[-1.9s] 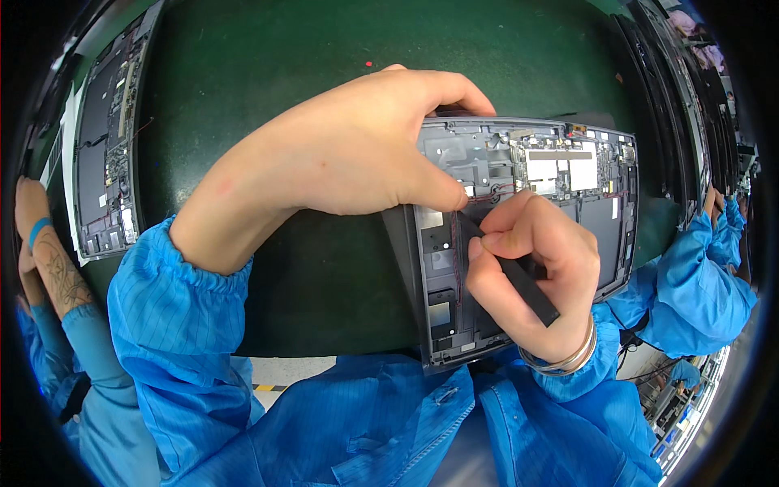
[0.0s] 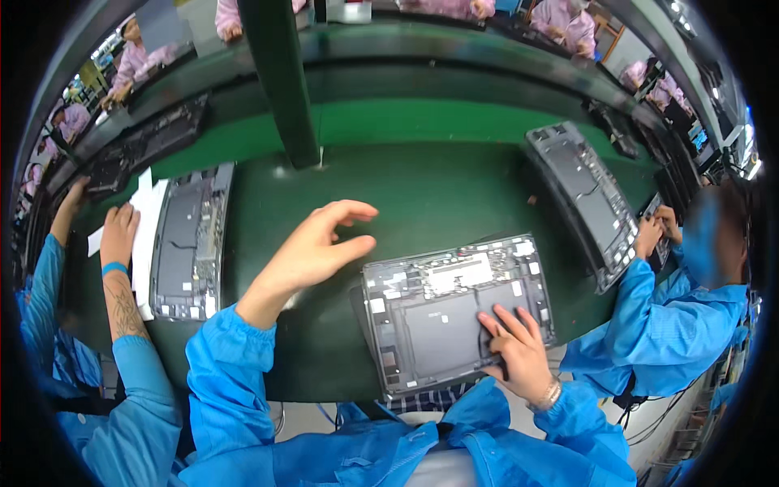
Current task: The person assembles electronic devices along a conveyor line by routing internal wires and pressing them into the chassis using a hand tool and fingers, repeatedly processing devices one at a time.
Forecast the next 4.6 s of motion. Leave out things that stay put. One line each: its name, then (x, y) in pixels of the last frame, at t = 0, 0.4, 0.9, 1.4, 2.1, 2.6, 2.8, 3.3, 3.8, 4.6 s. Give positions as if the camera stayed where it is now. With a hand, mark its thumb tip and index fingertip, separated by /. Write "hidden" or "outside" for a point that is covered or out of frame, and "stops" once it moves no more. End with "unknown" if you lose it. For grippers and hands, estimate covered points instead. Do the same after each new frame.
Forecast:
open gray tablet chassis: (456, 314) (426, 129) (390, 109) (390, 109) (390, 109) (390, 109) (390, 109) (390, 109) (390, 109) hidden
open gray tablet chassis: (584, 201) (584, 201) (575, 192) (566, 201) (470, 321) (471, 327) stops
black pry tool: (499, 358) hidden hidden hidden (556, 339) (484, 328) (477, 334) (469, 330) (476, 332) (482, 327)
left hand: (371, 247)/(373, 215) (322, 219)/(324, 187) (524, 128)/(514, 126) (493, 143)/(490, 147) (401, 314)/(397, 302) (421, 304)/(408, 303) (421, 306)/(409, 304) (423, 321)/(425, 310) (407, 318)/(405, 312) (409, 317)/(413, 310)
right hand: (480, 367)/(494, 349) (431, 161)/(442, 123) (608, 248)/(622, 257) (619, 284)/(624, 289) (545, 326)/(555, 328) (469, 340)/(468, 324) (465, 340)/(463, 328) (455, 337)/(451, 323) (463, 343)/(460, 330) (464, 340)/(463, 324)

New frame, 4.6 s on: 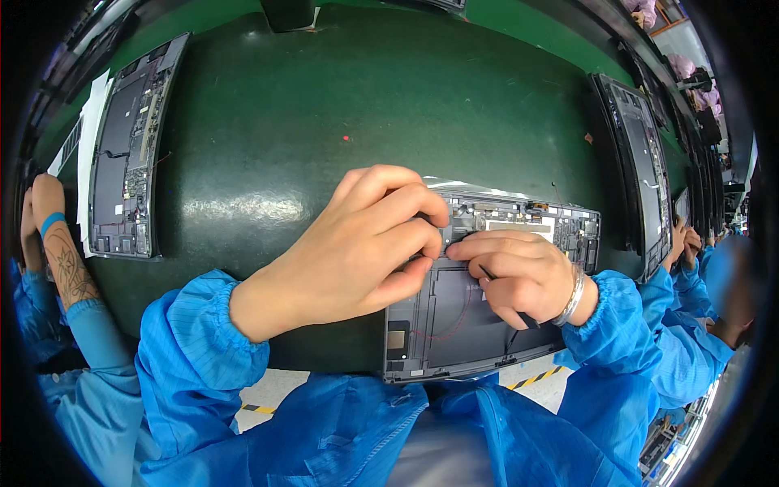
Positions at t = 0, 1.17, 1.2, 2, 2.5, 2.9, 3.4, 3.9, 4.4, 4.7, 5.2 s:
black pry tool: (509, 298) (513, 288) (512, 288) hidden hidden (497, 307) (478, 303) (501, 303) (523, 303) (503, 304) (495, 304)
left hand: (411, 263)/(420, 258) (401, 254)/(413, 243) (401, 255)/(413, 244) (402, 256)/(413, 244) (382, 253)/(400, 236) (372, 258)/(405, 249) (381, 258)/(404, 244) (385, 252)/(403, 233) (445, 313)/(428, 306) (427, 254)/(419, 251) (433, 271)/(428, 266)
right hand: (480, 307)/(487, 289) (480, 308)/(486, 283) (480, 307)/(485, 282) (463, 309)/(470, 299) (451, 308)/(456, 303) (471, 317)/(481, 298) (456, 312)/(460, 294) (445, 314)/(447, 297) (498, 315)/(505, 294) (488, 314)/(491, 293) (480, 313)/(480, 293)

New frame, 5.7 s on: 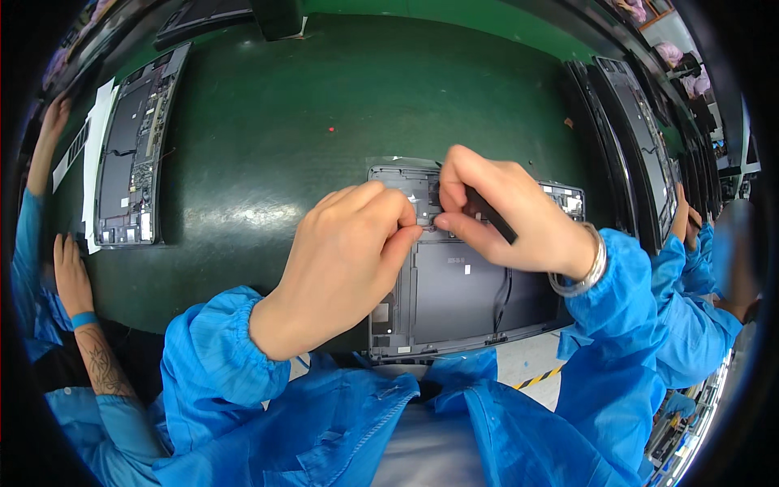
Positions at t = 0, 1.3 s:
black pry tool: (489, 214) (427, 347)
left hand: (411, 232)/(398, 227) (403, 226)/(423, 172)
right hand: (451, 225)/(463, 203) (395, 320)/(413, 323)

